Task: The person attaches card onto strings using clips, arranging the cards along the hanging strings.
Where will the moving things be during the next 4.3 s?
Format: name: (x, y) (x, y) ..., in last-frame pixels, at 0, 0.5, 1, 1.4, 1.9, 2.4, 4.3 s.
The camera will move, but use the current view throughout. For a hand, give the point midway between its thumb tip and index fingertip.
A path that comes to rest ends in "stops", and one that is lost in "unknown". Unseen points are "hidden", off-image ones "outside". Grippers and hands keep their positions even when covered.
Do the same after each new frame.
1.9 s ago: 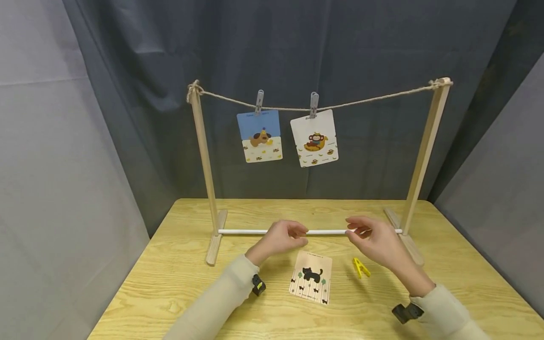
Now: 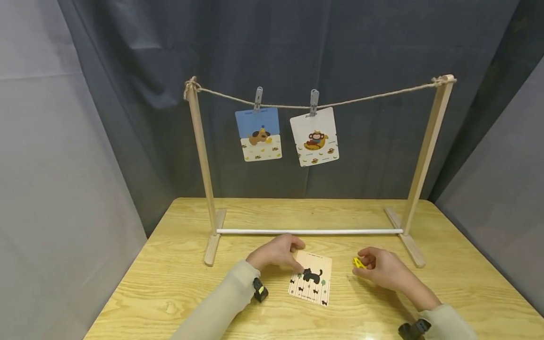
left hand: (311, 256) (311, 257) (311, 259) (311, 260) (310, 263) (311, 262) (312, 269)

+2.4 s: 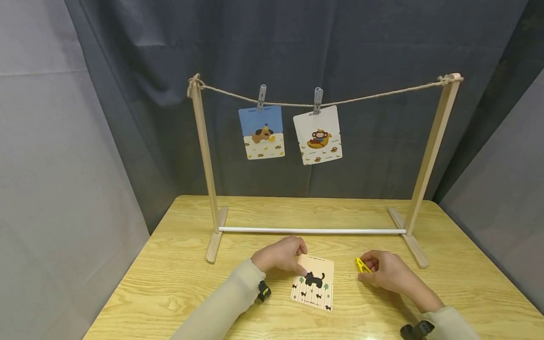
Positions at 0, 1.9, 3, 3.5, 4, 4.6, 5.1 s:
beige card with black cat: (313, 282) (312, 283) (313, 278) (315, 272) (318, 267) (319, 257) (318, 249)
yellow clothespin: (362, 265) (362, 265) (362, 264) (363, 260) (362, 257) (362, 254) (363, 251)
left hand: (313, 262) (314, 268) (315, 252) (316, 246) (317, 243) (317, 235) (318, 229)
right hand: (365, 267) (365, 267) (366, 265) (367, 260) (368, 258) stops

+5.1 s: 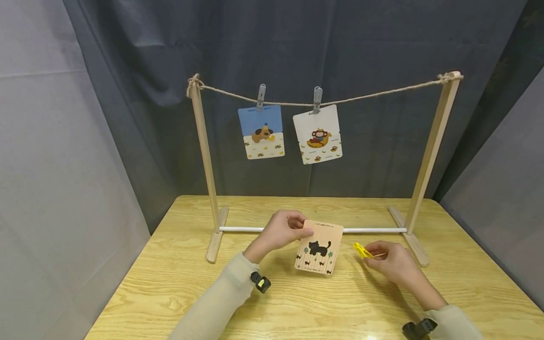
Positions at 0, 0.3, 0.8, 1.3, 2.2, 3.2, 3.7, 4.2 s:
beige card with black cat: (319, 248) (321, 245) (322, 237) (322, 235) (330, 215) (360, 176) (372, 160) (375, 146)
yellow clothespin: (363, 250) (364, 249) (368, 245) (370, 240) (392, 213) (429, 143) (429, 111) (411, 84)
left hand: (318, 228) (319, 224) (318, 218) (318, 214) (327, 194) (353, 153) (363, 136) (367, 125)
right hand: (369, 253) (370, 251) (372, 245) (377, 239) (405, 212) (438, 144) (440, 106) (421, 75)

